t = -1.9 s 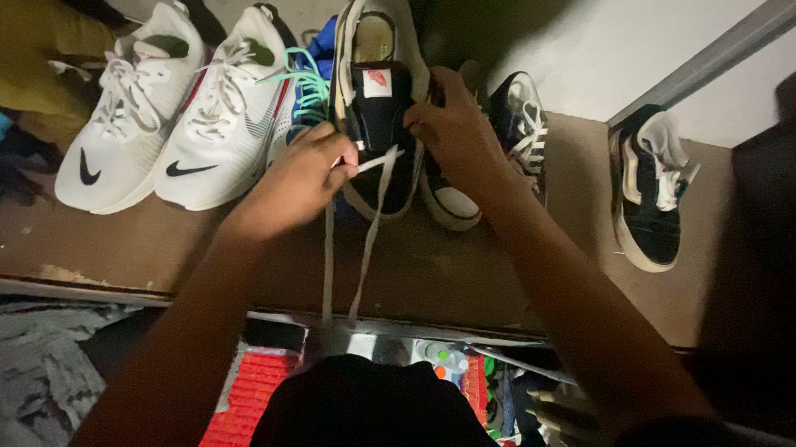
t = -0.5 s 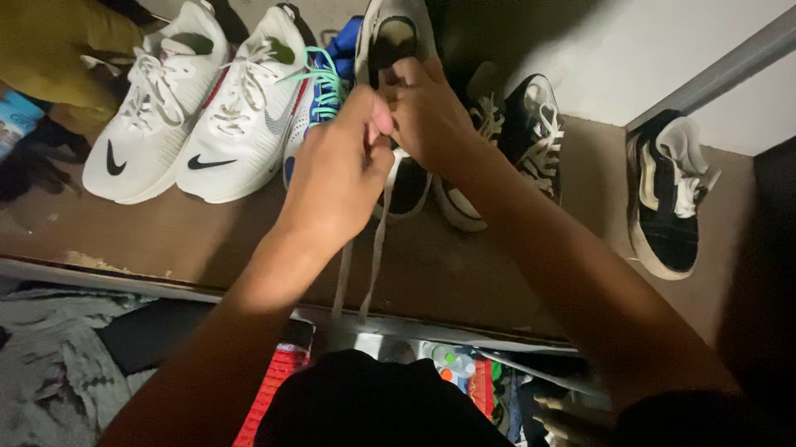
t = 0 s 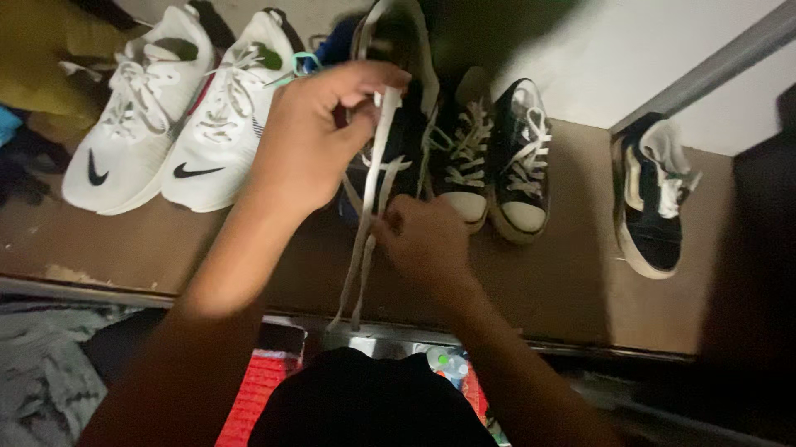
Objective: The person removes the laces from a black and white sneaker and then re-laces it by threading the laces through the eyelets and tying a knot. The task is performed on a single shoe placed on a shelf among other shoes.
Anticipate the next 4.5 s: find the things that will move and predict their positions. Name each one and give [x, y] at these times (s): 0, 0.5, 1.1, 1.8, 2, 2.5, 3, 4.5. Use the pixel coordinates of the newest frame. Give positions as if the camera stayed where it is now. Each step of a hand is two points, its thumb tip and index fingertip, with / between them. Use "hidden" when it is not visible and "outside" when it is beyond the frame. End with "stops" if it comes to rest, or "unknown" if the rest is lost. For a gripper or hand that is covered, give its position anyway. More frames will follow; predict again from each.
white flat shoelace: [374, 180] [414, 145] [415, 159] [430, 166] [403, 162] [376, 128] [372, 140] [365, 132]
left hand: [367, 109]/[390, 82] outside [492, 236]/[484, 192] [302, 213]/[310, 220] [301, 195]/[320, 178] [363, 175]/[361, 164] [333, 152]/[337, 145] [362, 157]/[357, 147]
right hand: [377, 217]/[396, 225] [660, 77]/[634, 64] [520, 172]/[506, 144] [614, 159]/[606, 147] [539, 213]/[532, 187] [377, 182]/[377, 180] [395, 148]/[389, 140] [381, 145]/[379, 139]

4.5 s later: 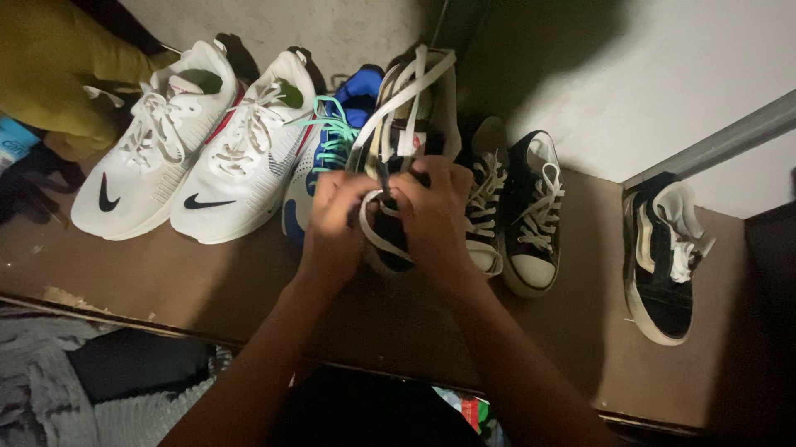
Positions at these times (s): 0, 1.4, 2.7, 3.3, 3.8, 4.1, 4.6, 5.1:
white flat shoelace: [383, 180] [403, 181] [400, 184] [395, 184] [394, 186] [396, 188] [396, 189] [390, 193]
left hand: [379, 205]/[375, 194] [392, 187]/[392, 174] [367, 190]/[361, 189] [353, 178]/[362, 167] [352, 171]/[353, 163] [357, 182]/[371, 175] [356, 186]/[364, 180] [356, 198]/[378, 184]
right hand: [398, 193]/[396, 187] [448, 177]/[444, 170] [445, 180]/[436, 174] [422, 179]/[424, 170] [425, 182]/[425, 176] [427, 176]/[428, 171] [434, 184]/[421, 181] [400, 205]/[400, 202]

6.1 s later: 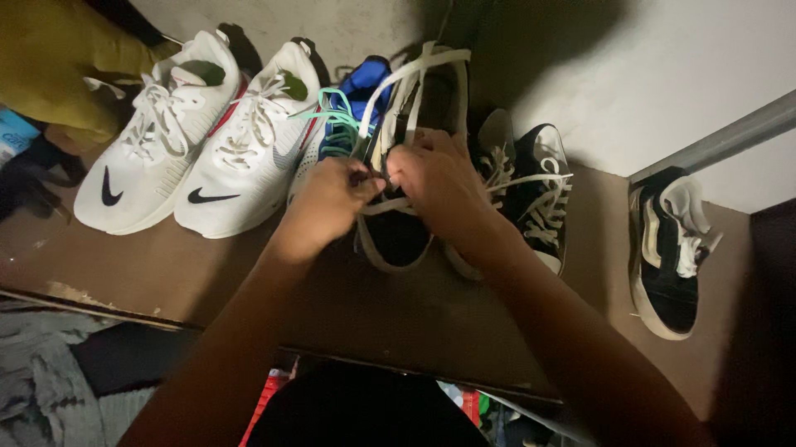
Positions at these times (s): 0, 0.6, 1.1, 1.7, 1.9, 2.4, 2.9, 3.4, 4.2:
right hand: [397, 173]/[396, 175] [396, 184]/[392, 179] [395, 186]/[400, 180] [398, 173]/[403, 177] [394, 180]/[402, 185] [394, 179]/[402, 179] [393, 189]/[398, 184] [394, 190]/[395, 183] [397, 179]/[400, 180]

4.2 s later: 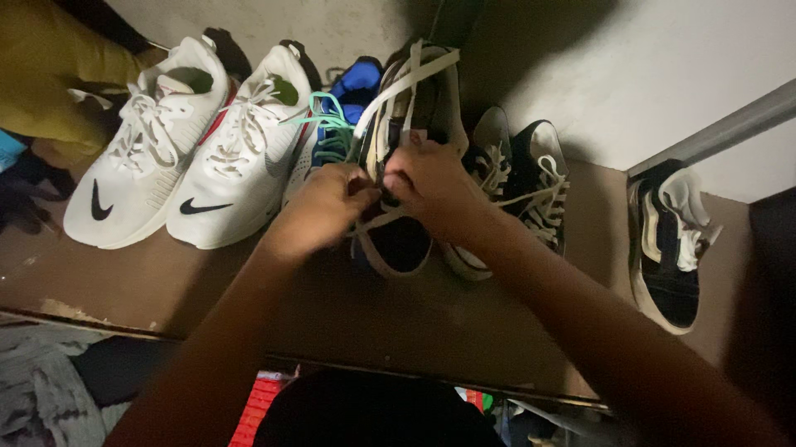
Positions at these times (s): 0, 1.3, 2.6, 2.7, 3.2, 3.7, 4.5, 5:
white flat shoelace: [388, 199] [398, 181] [408, 173] [407, 174] [406, 175] [404, 176] [411, 182] [424, 209]
left hand: [377, 191]/[373, 190] [373, 162]/[386, 145] [392, 198]/[394, 189] [391, 196]/[393, 191] [387, 191]/[389, 187] [390, 197]/[393, 190] [374, 198]/[379, 181] [369, 193]/[377, 180]
right hand: [391, 181]/[395, 181] [424, 155]/[418, 146] [435, 201]/[432, 198] [441, 203]/[435, 198] [457, 186]/[442, 180] [455, 195]/[440, 183] [436, 169]/[436, 162] [557, 235]/[543, 224]

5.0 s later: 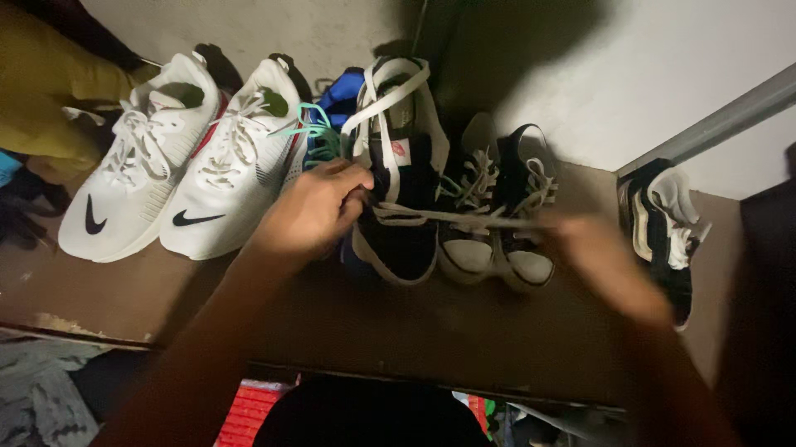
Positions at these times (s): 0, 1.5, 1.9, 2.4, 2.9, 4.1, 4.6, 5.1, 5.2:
black and white sneaker with red tongue label: [399, 170] [406, 171] [406, 171] [391, 174] [396, 172] [393, 176] [392, 183] stops
white flat shoelace: [417, 212] [441, 211] [430, 190] [369, 158] hidden [426, 240] [407, 235] [402, 228] [402, 228]
left hand: [359, 197]/[366, 184] [423, 258]/[468, 236] [406, 236]/[441, 216] [62, 27]/[93, 36] unknown
right hand: [547, 232]/[533, 223] [438, 285]/[430, 239] [453, 237]/[449, 209] [417, 211]/[440, 170] [426, 227]/[446, 183] [464, 244]/[462, 235] [439, 215]/[441, 207] [426, 203]/[426, 197] [427, 201]/[425, 193]

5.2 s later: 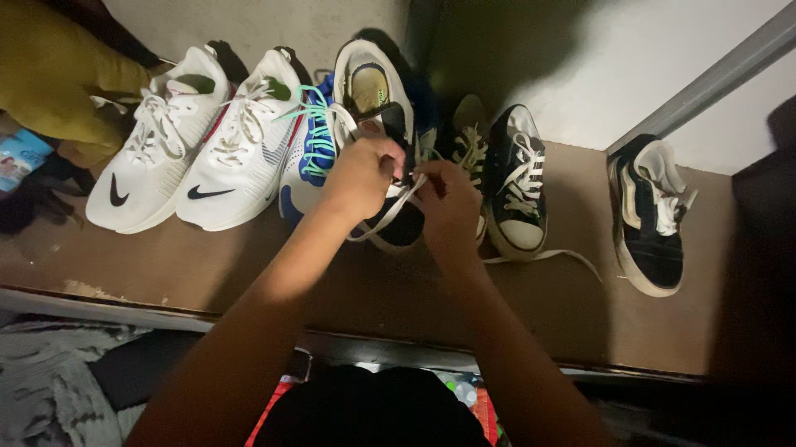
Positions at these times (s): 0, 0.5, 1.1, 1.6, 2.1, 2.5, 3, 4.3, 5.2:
white flat shoelace: [400, 205] [411, 201] [390, 184] [378, 165] [362, 171] [385, 198] [383, 183] [394, 189] [385, 186]
left hand: [394, 164]/[402, 165] [389, 167]/[401, 163] [372, 133]/[379, 133] [330, 121]/[327, 119] [324, 161]/[313, 165] [347, 198]/[374, 178] [380, 166]/[377, 145] [390, 161]/[398, 155] [383, 140]/[381, 139]
right hand: [423, 177]/[421, 171] [429, 181]/[424, 170] [393, 194]/[413, 145] [398, 215]/[403, 199] [389, 177]/[393, 155] [456, 163]/[452, 159] [413, 207]/[405, 192] [405, 161]/[405, 156] [398, 171]/[403, 167]

